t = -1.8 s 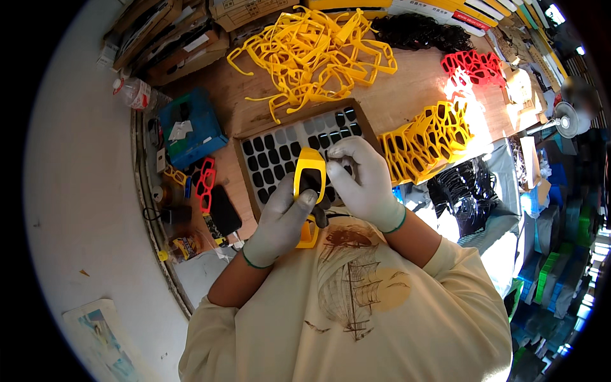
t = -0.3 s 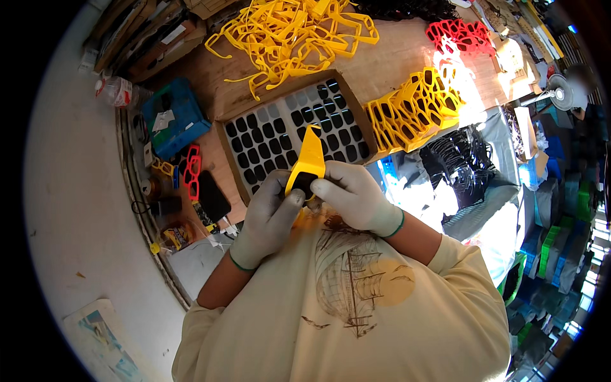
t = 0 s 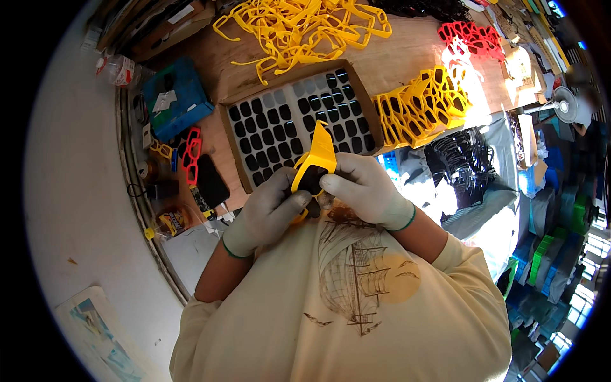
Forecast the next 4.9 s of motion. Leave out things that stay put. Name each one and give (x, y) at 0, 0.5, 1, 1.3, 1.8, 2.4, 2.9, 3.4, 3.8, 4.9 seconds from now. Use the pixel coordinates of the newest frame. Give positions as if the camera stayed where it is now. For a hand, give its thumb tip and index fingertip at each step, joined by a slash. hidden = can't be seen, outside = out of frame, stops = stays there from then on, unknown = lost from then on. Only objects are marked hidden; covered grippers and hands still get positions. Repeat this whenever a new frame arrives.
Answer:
yellow sunglasses frame: (311, 177) (280, 184) (268, 177) (303, 150) (346, 134) (297, 161) (270, 177) (262, 184) (264, 183) (263, 188)
dark sunglass lens: (312, 179) (285, 184) (272, 181) (309, 156) (348, 126) (302, 157) (273, 174) (265, 181) (269, 185) (267, 193)
left hand: (304, 193)/(307, 181) (282, 199)/(279, 184) (270, 193)/(266, 174) (300, 164)/(296, 148) (344, 137)/(347, 137) (296, 169)/(308, 163) (264, 186)/(274, 185) (252, 196)/(266, 191) (255, 198)/(264, 193) (255, 206)/(265, 201)
right hand: (324, 180)/(312, 177) (287, 185)/(290, 180) (275, 182)/(282, 180) (307, 154)/(310, 155) (355, 120)/(343, 127) (311, 146)/(295, 152) (277, 163)/(269, 168) (272, 173)/(267, 180) (273, 179)/(276, 186) (276, 188)/(263, 191)

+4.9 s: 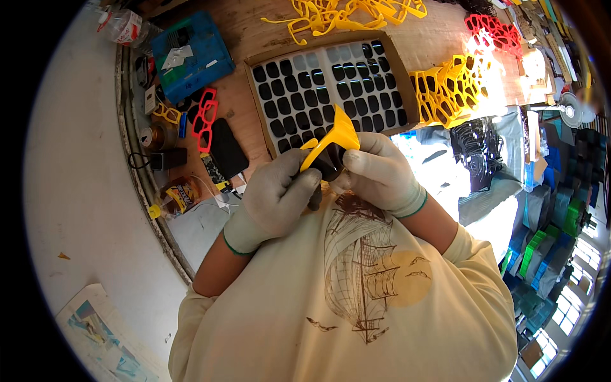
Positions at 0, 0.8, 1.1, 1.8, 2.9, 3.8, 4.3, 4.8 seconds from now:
yellow sunglasses frame: (323, 155) (321, 150) (346, 148) (421, 81) (316, 138) (364, 131) (392, 129) (402, 114)
dark sunglass lens: (328, 160) (325, 155) (347, 158) (427, 102) hidden hidden hidden hidden
dark sunglass lens: (285, 67) (285, 67) (285, 67) (271, 63) (316, 143) (368, 137) (398, 134) (409, 120)
left hand: (310, 176)/(317, 170) (319, 170)/(311, 148) (342, 172)/(340, 146) (279, 67)/(271, 68) (300, 137)/(306, 125) (355, 134)/(352, 123) (387, 137)/(383, 123) (397, 116)/(399, 108)
right hand: (348, 154)/(325, 158) (329, 158)/(333, 156) (356, 145)/(362, 127) (437, 111)/(408, 92) (334, 160)/(325, 160) (386, 151)/(374, 151) (409, 145)/(399, 149) (417, 133)/(409, 135)

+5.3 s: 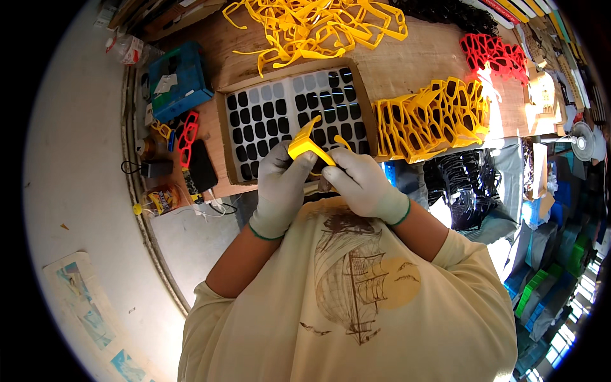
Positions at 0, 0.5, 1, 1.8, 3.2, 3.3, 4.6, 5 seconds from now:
yellow sunglasses frame: (311, 151) (307, 154) (303, 148) (304, 163) (302, 165) (308, 168) (366, 90) (488, 87)
dark sunglass lens: (313, 161) (307, 161) (305, 159) (306, 175) (299, 173) (297, 162) (350, 114) hidden
left hand: (309, 154)/(315, 147) (297, 162)/(303, 153) (297, 157)/(303, 150) (296, 183)/(302, 165) (286, 178)/(298, 156) (280, 159)/(296, 132) (291, 59)/(294, 62) (268, 27)/(260, 32)
right hand: (327, 172)/(326, 172) (325, 170)/(324, 175) (321, 167)/(318, 169) (319, 187)/(325, 191) (308, 193)/(305, 186) (315, 196)/(293, 175) (353, 126)/(362, 131) (482, 102)/(484, 105)

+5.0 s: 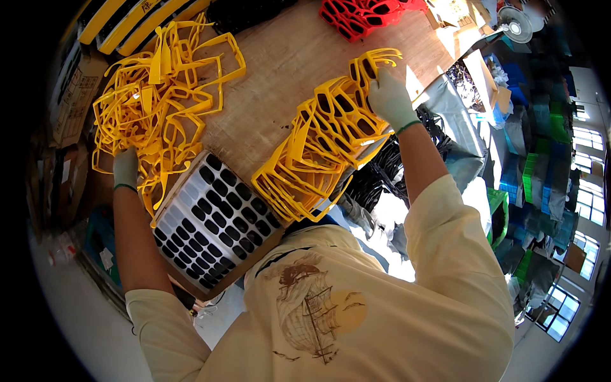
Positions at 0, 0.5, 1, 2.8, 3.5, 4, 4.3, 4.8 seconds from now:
yellow sunglasses frame: (370, 65) (370, 68) (350, 85) hidden hidden hidden hidden hidden
yellow sunglasses frame: (105, 158) (95, 137) (180, 266) (203, 326) (204, 334) (200, 332) (198, 340) (198, 335)
dark sunglass lens: (206, 174) (206, 174) (206, 174) (216, 301) (217, 309) (214, 311) (216, 316) (215, 310)
left hand: (134, 145)/(132, 152) (100, 157)/(102, 156) (196, 286)/(173, 269) (205, 337)/(204, 322) (206, 344)/(204, 330) (202, 343)/(203, 329) (202, 346)/(204, 335) (206, 342)/(200, 335)
right hand: (374, 83)/(379, 83) (357, 93)/(364, 93) (297, 152)/(299, 135) (205, 330)/(204, 321) (205, 339)/(205, 329) (203, 339)/(207, 332) (202, 351)/(201, 344) (204, 342)/(214, 336)

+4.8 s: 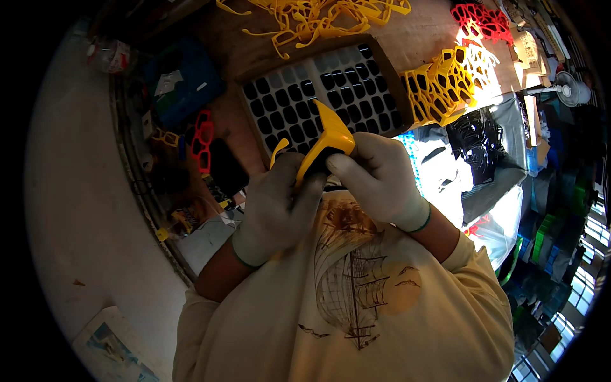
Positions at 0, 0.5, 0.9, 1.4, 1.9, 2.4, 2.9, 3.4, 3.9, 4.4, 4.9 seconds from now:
yellow sunglasses frame: (315, 158) (351, 110) (392, 75) (381, 74) (343, 111) (390, 83) (327, 111) (310, 154) (305, 152) (297, 148) (297, 160)
dark sunglass lens: (322, 162) (347, 129) (388, 104) (378, 99) (359, 132) (377, 122) (356, 153) (333, 187) (330, 190) (327, 192) (324, 195)
dark sunglass lens: (263, 86) (263, 86) (263, 86) (263, 86) (264, 85) (266, 84) (301, 134) (304, 156) (305, 157) (298, 158) (297, 166)
left hand: (316, 177)/(310, 166) (344, 145)/(335, 133) (378, 119)/(369, 107) (371, 112)/(362, 97) (274, 86)/(262, 81) (270, 83)/(263, 78) (305, 134)/(296, 119) (289, 151)/(297, 136) (290, 155)/(297, 145) (287, 155)/(292, 150) (283, 164)/(288, 153)
right hand: (333, 161)/(343, 167) (358, 135)/(369, 123) (393, 100)/(389, 83) (379, 99)/(375, 109) (371, 133)/(366, 136) (385, 129)/(369, 91) (328, 149)/(321, 126) (322, 166)/(306, 168) (319, 163)/(309, 164) (317, 173)/(314, 166) (319, 177)/(309, 174)

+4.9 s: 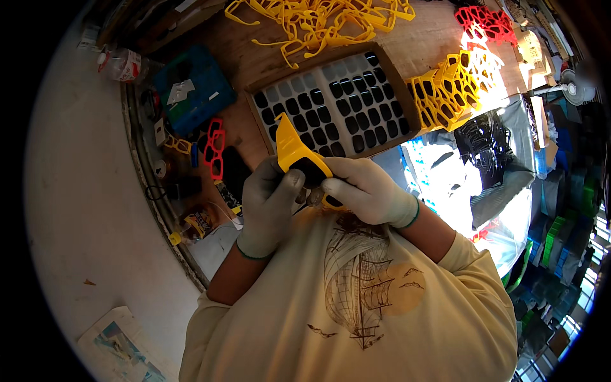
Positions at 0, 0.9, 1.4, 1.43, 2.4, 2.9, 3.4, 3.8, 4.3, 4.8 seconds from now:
yellow sunglasses frame: (307, 167) (303, 152) (311, 140) (314, 139) (471, 47) (488, 59) (487, 51) hidden hidden hidden
yellow sunglasses frame: hidden hidden hidden hidden hidden hidden (311, 43) (306, 90) (322, 155) (276, 175)
dark sunglass lens: (307, 173) (302, 160) (316, 146) (319, 145) (483, 50) hidden hidden hidden hidden hidden
dark sunglass lens: (371, 59) (371, 59) (371, 59) (371, 59) (371, 59) (371, 59) (371, 59) (365, 76) (355, 105) (341, 146)
left hand: (294, 171)/(299, 160) (299, 161)/(301, 155) (304, 153)/(305, 147) (306, 152)/(306, 146) (352, 34)/(336, 34) (321, 45)/(304, 47) (317, 39)/(306, 42) (315, 110)/(294, 93) (325, 176)/(328, 160) (275, 194)/(286, 170)
right hand: (328, 183)/(319, 180) (317, 174)/(328, 182) (322, 164)/(334, 172) (324, 164)/(336, 170) (462, 69)/(464, 76) (475, 71)/(476, 74) (396, 86)/(392, 82) (369, 70)/(366, 74) (374, 64)/(374, 63) (335, 150)/(335, 139)

